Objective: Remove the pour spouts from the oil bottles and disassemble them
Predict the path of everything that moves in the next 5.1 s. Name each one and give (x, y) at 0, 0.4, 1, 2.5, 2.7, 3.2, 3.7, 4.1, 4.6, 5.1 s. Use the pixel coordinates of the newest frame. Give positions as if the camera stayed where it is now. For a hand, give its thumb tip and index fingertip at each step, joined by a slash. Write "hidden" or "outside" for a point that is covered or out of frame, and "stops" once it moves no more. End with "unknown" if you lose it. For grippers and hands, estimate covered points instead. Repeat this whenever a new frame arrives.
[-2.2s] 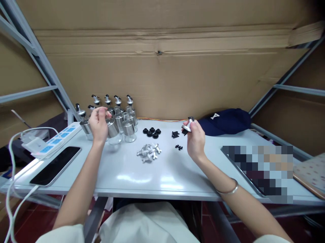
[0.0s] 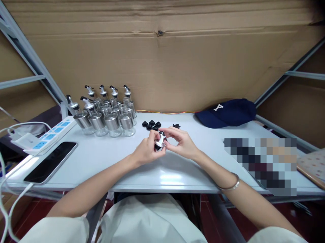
black spout lever: (163, 135) (165, 140) (165, 140) (178, 131) (178, 131) (176, 129) (176, 128) (177, 128) (177, 128) hidden
left hand: (164, 148)/(158, 140) (161, 149)/(158, 148) (158, 149)/(157, 150) (158, 143)/(153, 144) (157, 143)/(154, 144) (157, 144)/(154, 145) (157, 143)/(154, 145) (157, 143)/(154, 145) (158, 143)/(155, 142) (161, 146)/(158, 141)
right hand: (165, 141)/(158, 131) (166, 146)/(161, 138) (168, 142)/(162, 141) (185, 132)/(181, 133) (187, 132)/(180, 133) (186, 132)/(177, 132) (183, 131)/(177, 132) (183, 129)/(177, 122) (181, 128)/(176, 121) (163, 136)/(159, 138)

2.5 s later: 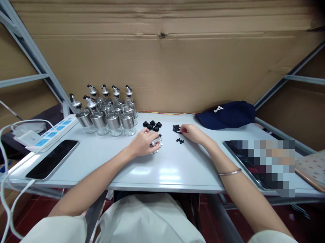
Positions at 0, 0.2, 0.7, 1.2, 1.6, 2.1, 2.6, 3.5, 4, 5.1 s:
small black spout cap: (160, 136) (161, 136) (161, 136) (161, 137) (161, 137) (161, 136) (163, 137) (181, 132) (183, 136) (180, 138)
left hand: (158, 142)/(154, 144) (158, 142)/(154, 144) (158, 143)/(155, 145) (158, 143)/(155, 144) (158, 143)/(155, 145) (159, 143)/(156, 142) (162, 145)/(158, 140) (158, 139)/(155, 136) stops
right hand: (186, 133)/(181, 133) (187, 132)/(181, 134) (186, 132)/(177, 133) (184, 132)/(177, 133) (183, 129)/(177, 123) (182, 129)/(176, 122) (164, 136)/(160, 137) (182, 131)/(182, 135) (185, 135)/(181, 137) (183, 137)/(180, 138)

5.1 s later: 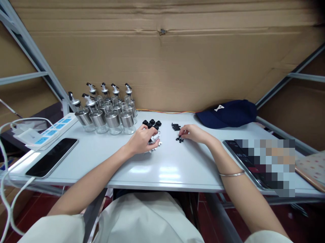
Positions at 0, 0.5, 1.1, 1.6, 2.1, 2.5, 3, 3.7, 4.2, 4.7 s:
silver pour spout: (155, 136) (156, 136) (156, 137) (164, 138) (167, 136) (164, 136) (163, 134) (164, 134) (185, 122) (174, 119)
black rubber stopper: hidden hidden hidden (160, 139) (161, 136) (160, 136) (159, 133) (160, 133) (153, 117) hidden
left hand: (158, 139)/(156, 136) (158, 140)/(156, 137) (158, 140)/(156, 137) (167, 145)/(165, 137) (162, 138)/(161, 135) (158, 133)/(160, 136) (159, 127)/(155, 137) (160, 135)/(157, 132) (155, 112)/(147, 124) (143, 127)/(146, 130)
right hand: (183, 136)/(180, 137) (187, 139)/(180, 139) (186, 137)/(176, 142) (166, 135)/(167, 137) (169, 131)/(173, 142) (165, 134)/(173, 145) (164, 138)/(169, 140) (167, 131)/(173, 144) (186, 127)/(180, 121) (177, 123)/(172, 120)

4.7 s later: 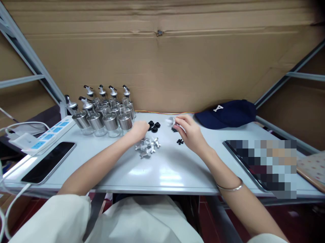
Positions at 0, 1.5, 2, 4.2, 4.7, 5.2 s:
glass oil bottle with steel sleeve: (96, 123) (96, 123) (96, 123) (133, 164) (163, 175) (167, 174)
silver pour spout: (172, 122) (159, 154) stops
silver pour spout: (87, 104) (87, 104) (87, 104) (128, 142) (166, 153) (170, 154)
black spout lever: (82, 99) (82, 99) (82, 99) (127, 134) (167, 146) (173, 147)
left hand: (141, 129)/(144, 132) (157, 164)/(161, 140) (159, 163)/(160, 138) (133, 147)/(135, 143) (168, 160)/(168, 151) (174, 158)/(169, 160)
right hand: (175, 125)/(170, 122) (162, 152)/(154, 142) (166, 145)/(158, 134) unknown

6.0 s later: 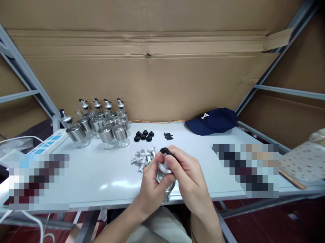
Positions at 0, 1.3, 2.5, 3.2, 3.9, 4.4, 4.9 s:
glass oil bottle with steel sleeve: (166, 185) (95, 150) (93, 135) stops
silver pour spout: (165, 164) (211, 143) (162, 139) (155, 146) (158, 153) (159, 153) (151, 144)
black spout lever: (167, 152) hidden (159, 133) (159, 142) (158, 146) (166, 140) (172, 135)
left hand: (172, 170)/(171, 162) (76, 126)/(85, 122) (98, 122)/(91, 116) (159, 151)/(156, 147) (161, 156)/(156, 157) (160, 156)/(157, 156) (156, 148)/(152, 147)
right hand: (166, 155)/(160, 165) (218, 134)/(211, 138) (159, 133)/(159, 137) (157, 146)/(154, 138) (156, 148)/(158, 149) (159, 143)/(160, 149) (173, 130)/(171, 134)

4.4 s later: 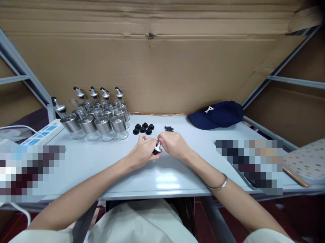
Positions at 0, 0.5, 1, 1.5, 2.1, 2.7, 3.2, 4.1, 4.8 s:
silver pour spout: (158, 147) (151, 138) (152, 139) (153, 139) (157, 140) (152, 136) (152, 137) (155, 143) (158, 139)
black spout lever: (167, 133) (173, 128) (172, 131) (169, 131) stops
small black spout cap: hidden (153, 128) (155, 133) (158, 135) (162, 136) (175, 130) (175, 140) (172, 142) hidden
left hand: (160, 150)/(156, 150) (155, 142)/(151, 140) (154, 145)/(152, 138) (153, 144)/(155, 139) (157, 146)/(158, 140) (153, 141)/(153, 134) (153, 141)/(154, 134) (155, 145)/(153, 140) (153, 139)/(154, 137)
right hand: (159, 137)/(159, 143) (174, 124)/(172, 128) (174, 131)/(173, 132) (170, 131)/(168, 133) (161, 132)/(169, 142) (176, 129)/(176, 133) (178, 140)/(179, 141) (158, 145)/(158, 143) (159, 137)/(168, 145)

